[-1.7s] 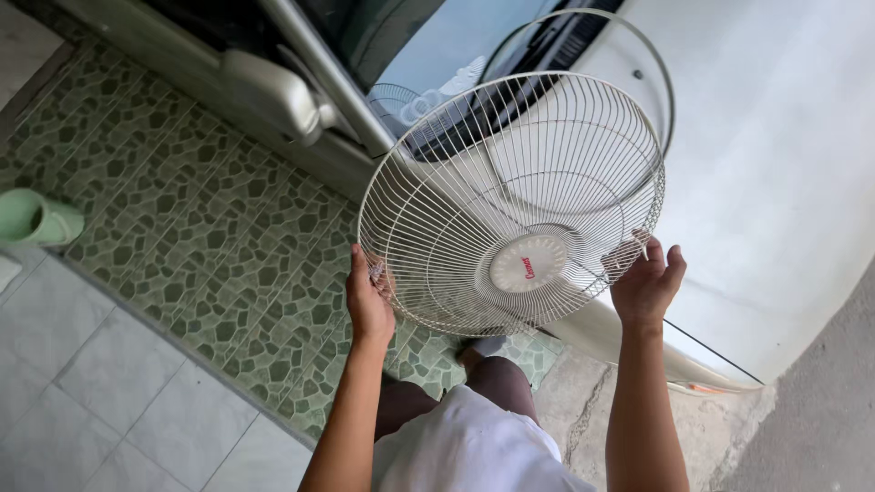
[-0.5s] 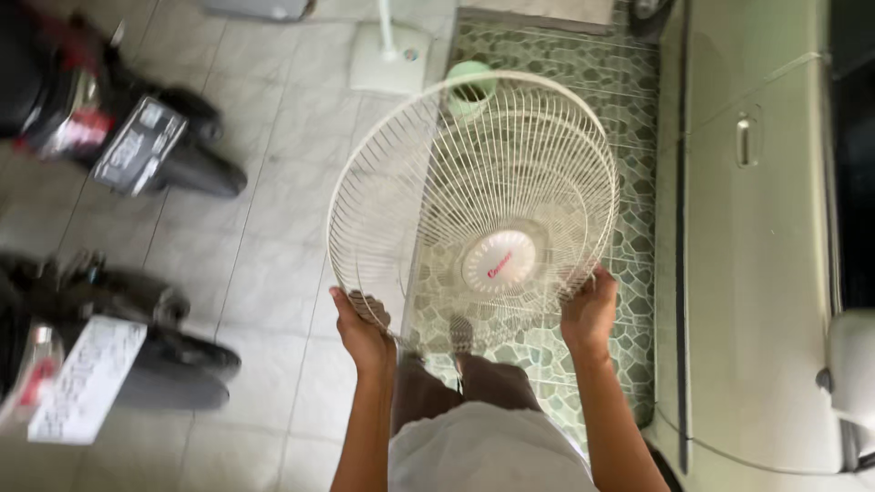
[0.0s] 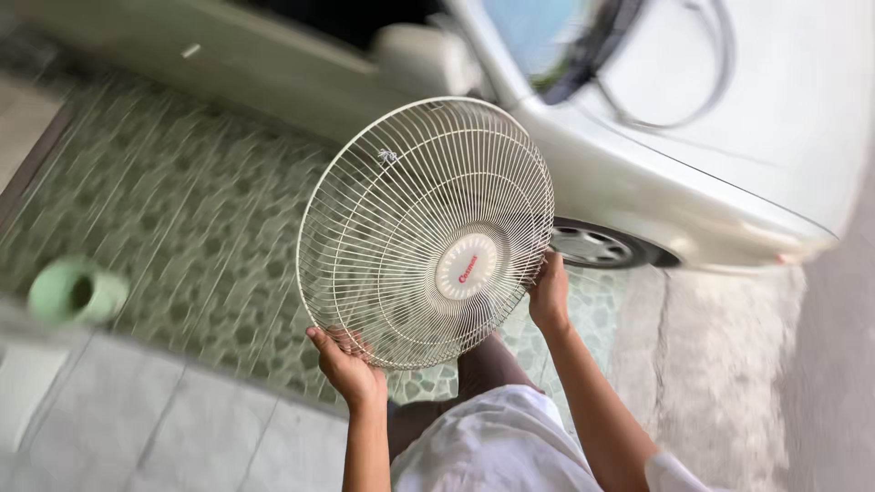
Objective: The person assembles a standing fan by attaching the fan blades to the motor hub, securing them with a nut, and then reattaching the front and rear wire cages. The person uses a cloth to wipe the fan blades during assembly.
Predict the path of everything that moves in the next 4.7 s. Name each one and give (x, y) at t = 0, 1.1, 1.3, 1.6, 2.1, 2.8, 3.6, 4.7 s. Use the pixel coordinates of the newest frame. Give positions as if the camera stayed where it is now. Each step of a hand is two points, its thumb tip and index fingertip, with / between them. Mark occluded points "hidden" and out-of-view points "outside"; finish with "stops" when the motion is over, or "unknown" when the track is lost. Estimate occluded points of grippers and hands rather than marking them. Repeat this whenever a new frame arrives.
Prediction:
white wire front fan grille: (428, 232) (349, 271) (309, 338) (291, 477) outside outside hidden hidden
thin plastic fan rim ring: (659, 55) (605, 108) (507, 64) (247, 240) outside hidden hidden hidden
left hand: (307, 336)/(335, 326) (238, 392)/(273, 381) outside/(266, 474) outside outside outside unknown
right hand: (551, 252)/(532, 250) (573, 222)/(563, 224) (528, 219)/(520, 211) (417, 288)/(402, 289) (362, 480)/(356, 491) outside unknown

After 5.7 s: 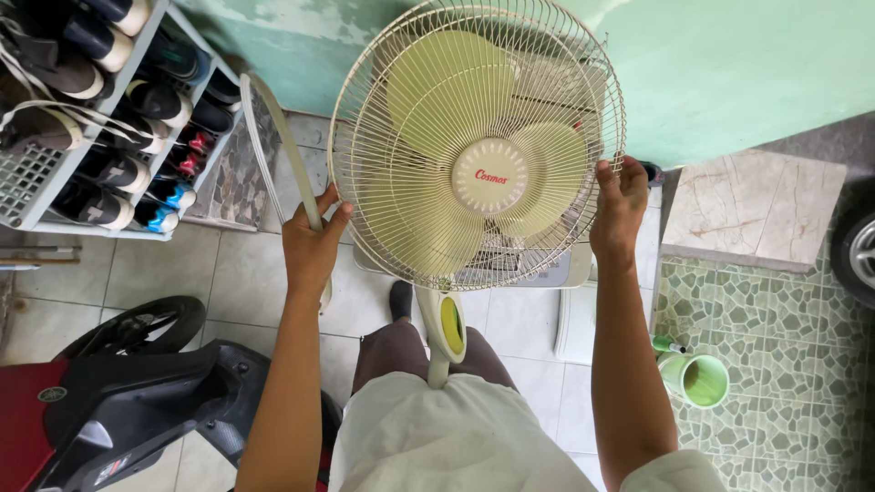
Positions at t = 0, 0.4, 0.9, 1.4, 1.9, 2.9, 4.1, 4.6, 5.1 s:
white wire front fan grille: (479, 150) (472, 148) (468, 145) (468, 149) (469, 154) (473, 165) (482, 161) (488, 163) (489, 164)
thin plastic fan rim ring: (287, 189) (319, 186) (305, 184) (325, 194) (315, 189) (314, 219) (329, 196) (308, 170) (156, 146)
left hand: (353, 208)/(336, 194) (350, 200)/(330, 187) (345, 197)/(328, 181) (348, 198)/(335, 181) (348, 199)/(329, 182) (350, 220)/(335, 199) (362, 211)/(347, 191) (283, 173)/(271, 146) (23, 145)/outside
right hand: (605, 170)/(618, 161) (596, 167)/(606, 161) (590, 165)/(600, 161) (590, 174)/(599, 169) (594, 169)/(599, 165) (590, 161)/(601, 158) (598, 178)/(602, 175) (609, 185)/(619, 184) (609, 187)/(618, 186)

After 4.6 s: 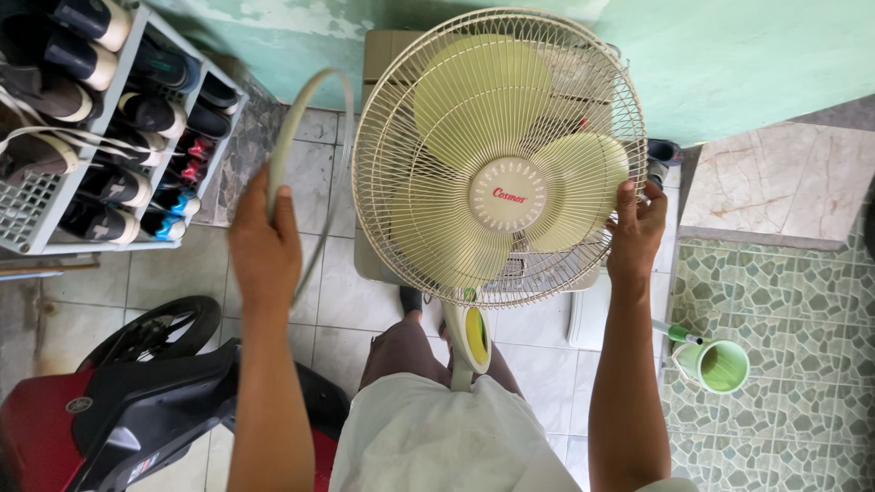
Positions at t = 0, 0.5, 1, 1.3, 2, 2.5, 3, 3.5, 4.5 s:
white wire front fan grille: (499, 161) (501, 162) (499, 163) (500, 167) (502, 155) (507, 140) (513, 133) (512, 147) (508, 155)
thin plastic fan rim ring: (309, 184) (137, 193) (550, 150) (525, 140) (519, 145) (538, 119) (510, 143) (512, 149) (508, 154)
left hand: (283, 189)/(270, 161) outside (339, 131)/(357, 112) (355, 111)/(365, 98) (361, 140)/(363, 129) (375, 101)/(371, 83) (372, 108)/(371, 90) (371, 111)/(367, 94) (356, 119)/(361, 109)
right hand: (630, 185)/(641, 181) (630, 186)/(640, 182) (628, 184)/(636, 180) (631, 185)/(636, 179) (635, 172)/(639, 168) (643, 164)/(645, 147) (659, 163)/(658, 132) (666, 146)/(656, 126) (665, 147)/(658, 131)

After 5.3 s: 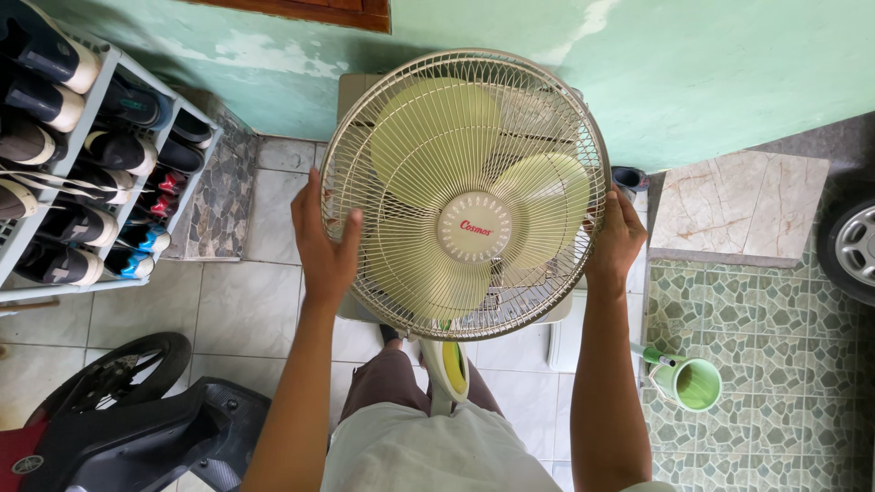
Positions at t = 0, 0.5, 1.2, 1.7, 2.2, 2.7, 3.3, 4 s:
left hand: (358, 210)/(313, 170) (427, 311)/(374, 244) (432, 312)/(379, 237) (432, 312)/(377, 240) (433, 313)/(380, 240) (436, 317)/(381, 244) (374, 293)/(342, 261) (353, 279)/(356, 269)
right hand: (614, 194)/(608, 180) (610, 193)/(595, 187) (597, 240)/(584, 230) (584, 261)/(573, 246) (551, 298)/(549, 283) (544, 303)/(535, 296) (543, 305)/(537, 295) (550, 302)/(543, 290)

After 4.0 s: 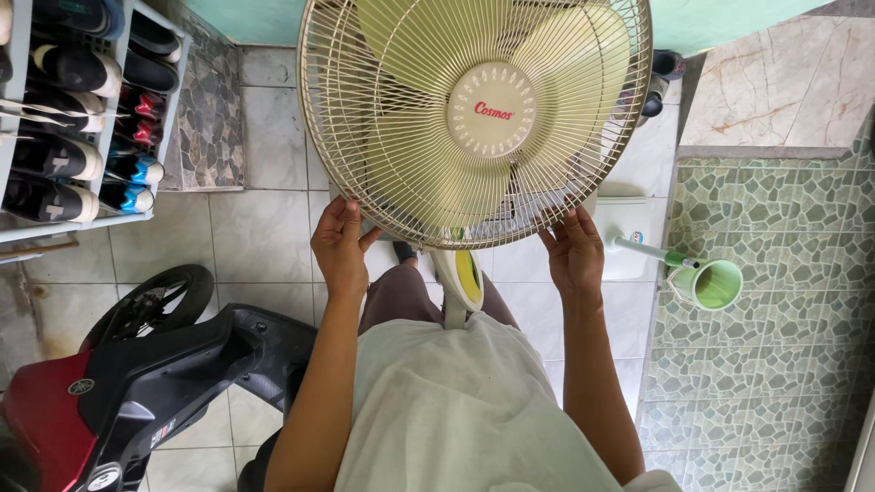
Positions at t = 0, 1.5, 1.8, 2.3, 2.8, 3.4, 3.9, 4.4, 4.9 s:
thin plastic fan rim ring: (474, 82) (479, 75) (481, 76) (477, 75) (469, 73) (466, 76) (469, 78) (468, 93) (472, 102)
left hand: (354, 202)/(357, 190) outside outside outside outside outside outside outside outside
right hand: (573, 212)/(566, 198) (599, 197)/(592, 191) (601, 198)/(594, 191) (587, 195)/(584, 189) (583, 189)/(577, 184) (625, 84)/(641, 58) outside outside outside

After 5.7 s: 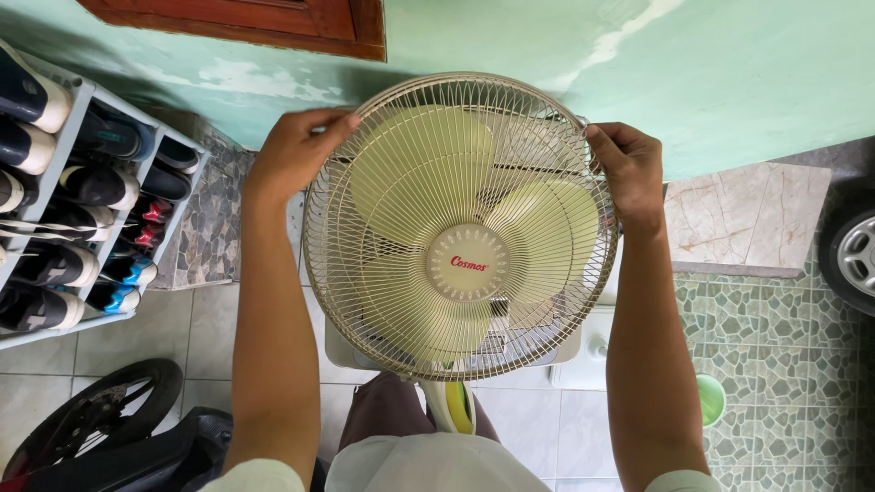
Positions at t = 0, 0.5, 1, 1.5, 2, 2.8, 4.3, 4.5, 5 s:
white wire front fan grille: (461, 228) (459, 222) (459, 225) (462, 219) (473, 214) (455, 222) (470, 224) stops
thin plastic fan rim ring: (461, 227) (459, 219) (458, 222) (462, 215) (472, 210) (454, 218) (468, 222) stops
left hand: (358, 120)/(357, 118) (328, 143)/(331, 125) (317, 161)/(316, 142) (298, 214)/(301, 207) (313, 264)/(314, 246) (322, 305)/(324, 297) (399, 349)/(384, 334) stops
right hand: (588, 128)/(581, 134) (584, 122)/(580, 127) (582, 118)/(579, 123) (579, 113)/(578, 120) (612, 127)/(599, 120) (600, 242)/(590, 227) (544, 331)/(545, 318) (536, 340)/(540, 327) (533, 334)/(531, 325)

